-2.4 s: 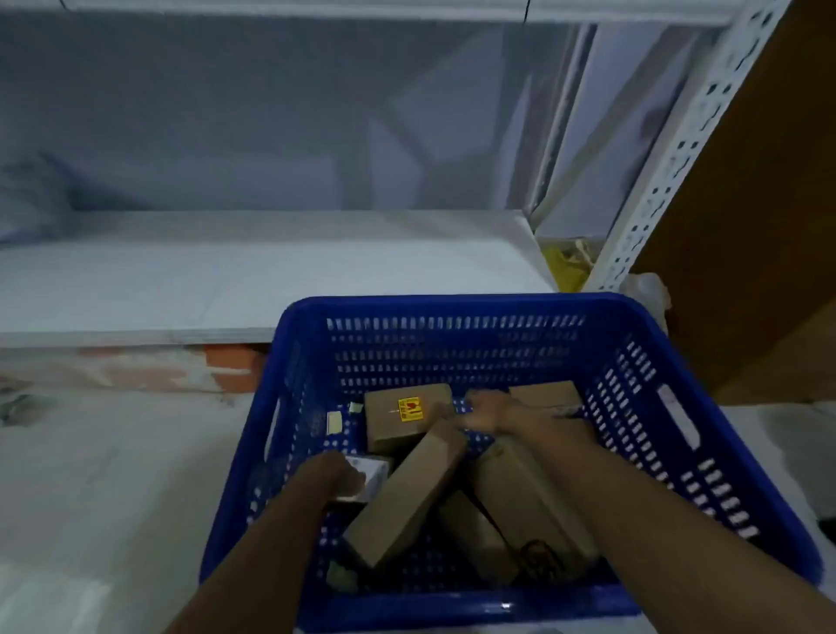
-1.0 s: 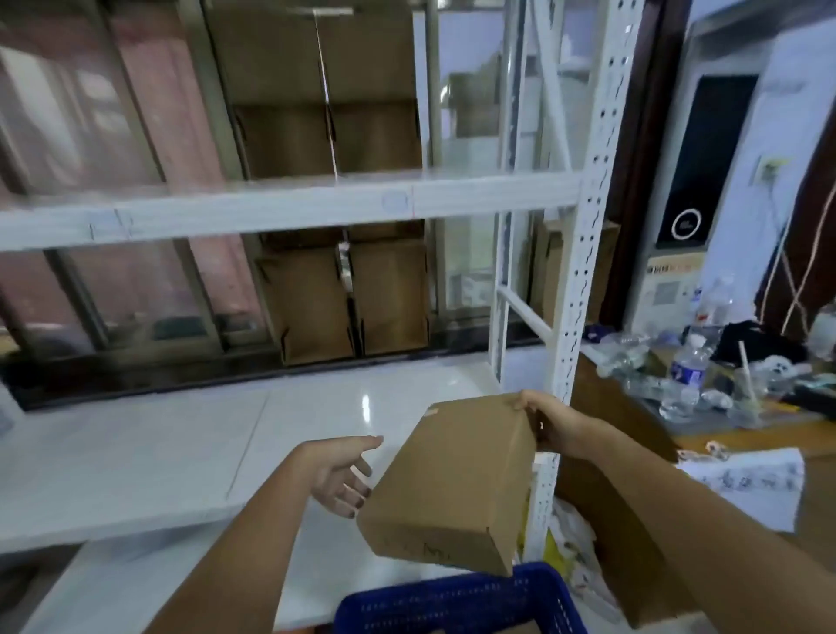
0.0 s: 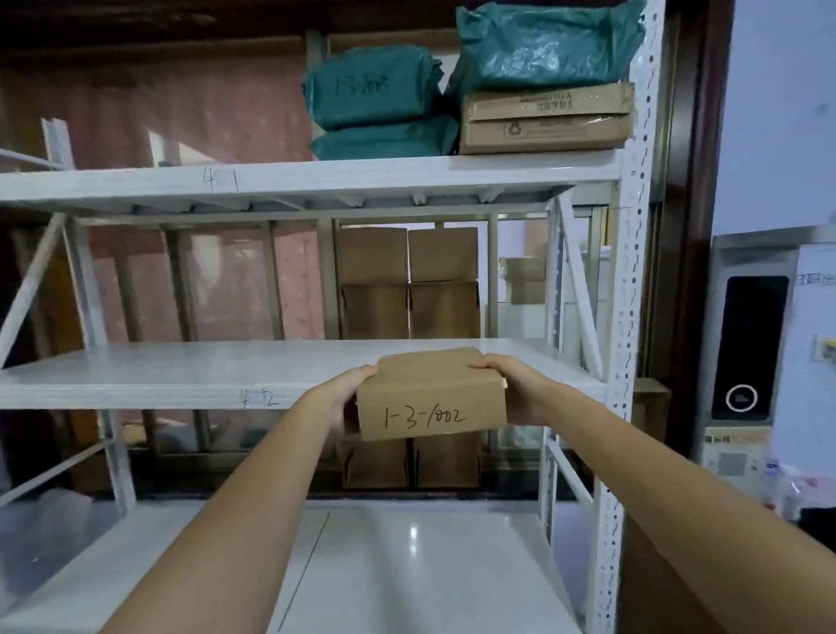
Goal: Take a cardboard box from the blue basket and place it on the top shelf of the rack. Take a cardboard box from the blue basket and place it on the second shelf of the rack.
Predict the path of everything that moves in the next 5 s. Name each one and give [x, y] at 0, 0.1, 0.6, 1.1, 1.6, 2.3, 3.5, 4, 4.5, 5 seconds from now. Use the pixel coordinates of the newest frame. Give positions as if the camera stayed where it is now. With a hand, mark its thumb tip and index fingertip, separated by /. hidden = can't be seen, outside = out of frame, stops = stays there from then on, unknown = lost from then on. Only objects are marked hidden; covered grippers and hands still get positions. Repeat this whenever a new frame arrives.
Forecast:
flat cardboard box marked 1-3-1002: [431, 395] [418, 390] [208, 379] outside outside outside [6, 154] outside stops
left hand: [388, 367]/[384, 395] [374, 367]/[373, 394] [167, 366]/[177, 389] outside outside outside outside outside [33, 342]/[50, 337] [116, 428]/[136, 416]
right hand: [465, 364]/[465, 376] [452, 357]/[454, 368] [260, 345]/[277, 355] outside outside outside/[51, 142] [38, 161]/[96, 160] [66, 234]/[99, 200] [105, 377]/[161, 342] [179, 481]/[247, 433]

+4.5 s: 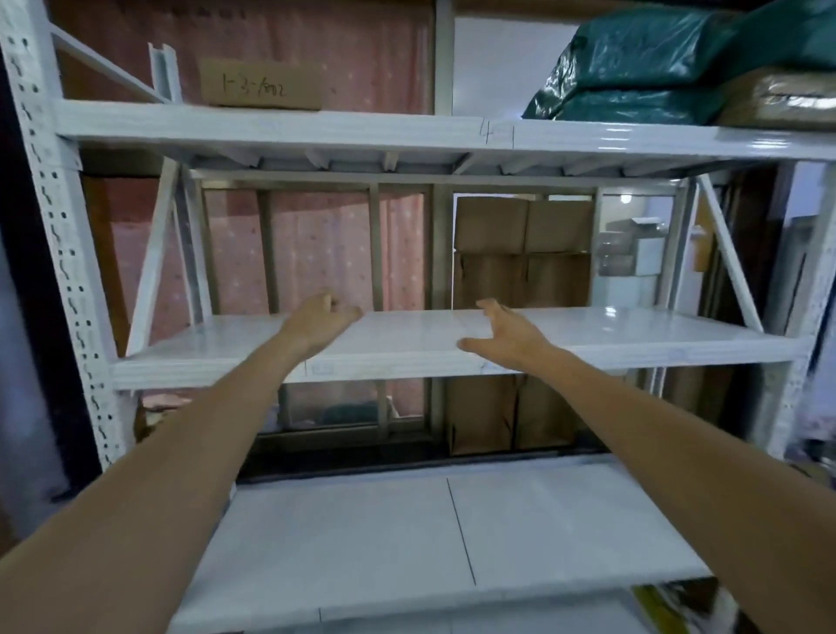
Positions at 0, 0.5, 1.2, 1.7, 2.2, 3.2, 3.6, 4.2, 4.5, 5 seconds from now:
left hand: [363, 306]/[339, 302] [509, 392]/[477, 382] [817, 546]/[749, 524] [802, 566]/[759, 561] [785, 602]/[743, 598] outside outside outside outside [802, 387]/[818, 422]
right hand: [457, 342]/[479, 306] [610, 437]/[626, 390] outside outside outside outside outside outside outside outside

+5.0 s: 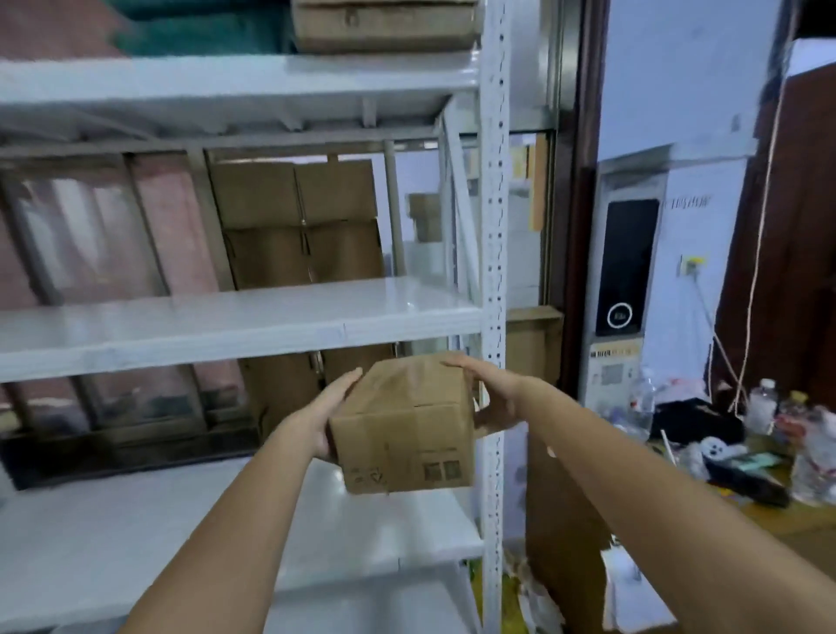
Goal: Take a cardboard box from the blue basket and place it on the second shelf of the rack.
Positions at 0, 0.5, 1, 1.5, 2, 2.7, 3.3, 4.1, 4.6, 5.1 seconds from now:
SF cardboard box marked 3-4-3014: [405, 425] [407, 356] [331, 366] [146, 377] [120, 307] [316, 282] [322, 288] stops
left hand: [366, 368]/[389, 406] [360, 322]/[361, 365] [282, 338]/[274, 381] [40, 317]/[98, 381] [92, 280]/[141, 309] [257, 251]/[281, 275] [261, 259]/[289, 283] [289, 405]/[295, 423] [349, 586]/[343, 607] outside
right hand: [440, 358]/[452, 385] [434, 300]/[445, 341] [331, 311]/[405, 292] [146, 417]/[98, 314] [145, 345]/[169, 233] [350, 291]/[369, 280] [359, 296]/[376, 287] [394, 425]/[422, 403] [427, 599]/[448, 586] outside

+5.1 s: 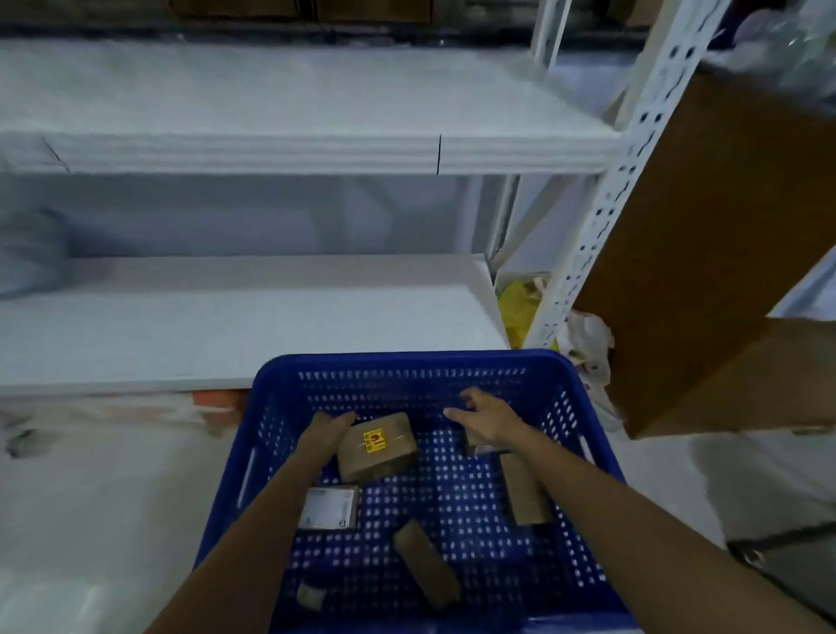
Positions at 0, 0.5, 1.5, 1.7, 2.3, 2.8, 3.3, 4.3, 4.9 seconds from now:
cardboard box with yellow stickers: [376, 447] [374, 450] outside hidden hidden hidden hidden hidden hidden
left hand: [356, 417]/[349, 430] [345, 458]/[340, 456] outside unknown
right hand: [442, 408]/[460, 396] [399, 449]/[406, 446] outside unknown

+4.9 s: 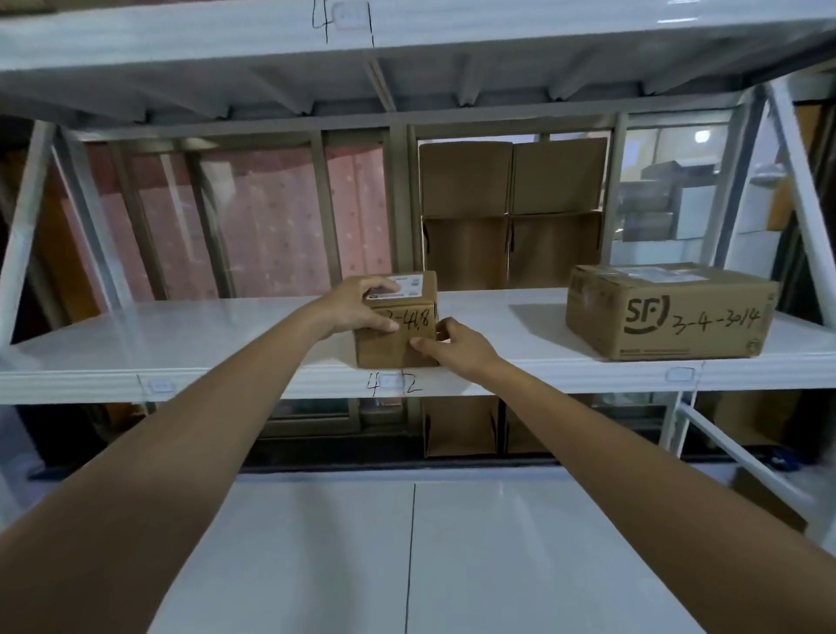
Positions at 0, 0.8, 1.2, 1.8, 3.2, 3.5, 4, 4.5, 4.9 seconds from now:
left hand: [399, 328]/[401, 289] [368, 292]/[348, 268] [511, 322]/[494, 297] [702, 550]/[672, 527] outside outside outside outside outside
right hand: [410, 336]/[426, 332] [438, 351]/[462, 332] [541, 371]/[553, 347] [815, 583]/[798, 541] outside outside outside outside outside

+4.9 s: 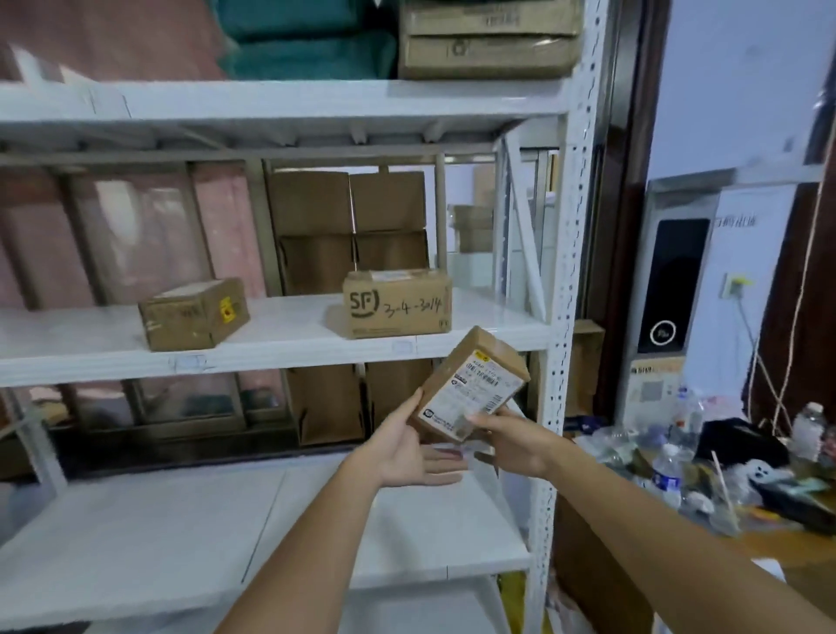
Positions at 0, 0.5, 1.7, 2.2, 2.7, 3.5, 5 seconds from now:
small narrow cardboard box marked 3-2-5187: [470, 384] [454, 369] outside outside outside outside outside
left hand: [427, 390]/[461, 435] [414, 353]/[407, 359] [44, 379]/[82, 370] outside outside outside [127, 384]/[137, 376]
right hand: [461, 420]/[458, 409] [503, 354]/[489, 362] [105, 402]/[162, 356] outside outside [5, 342]/[56, 321] [171, 409]/[228, 365]

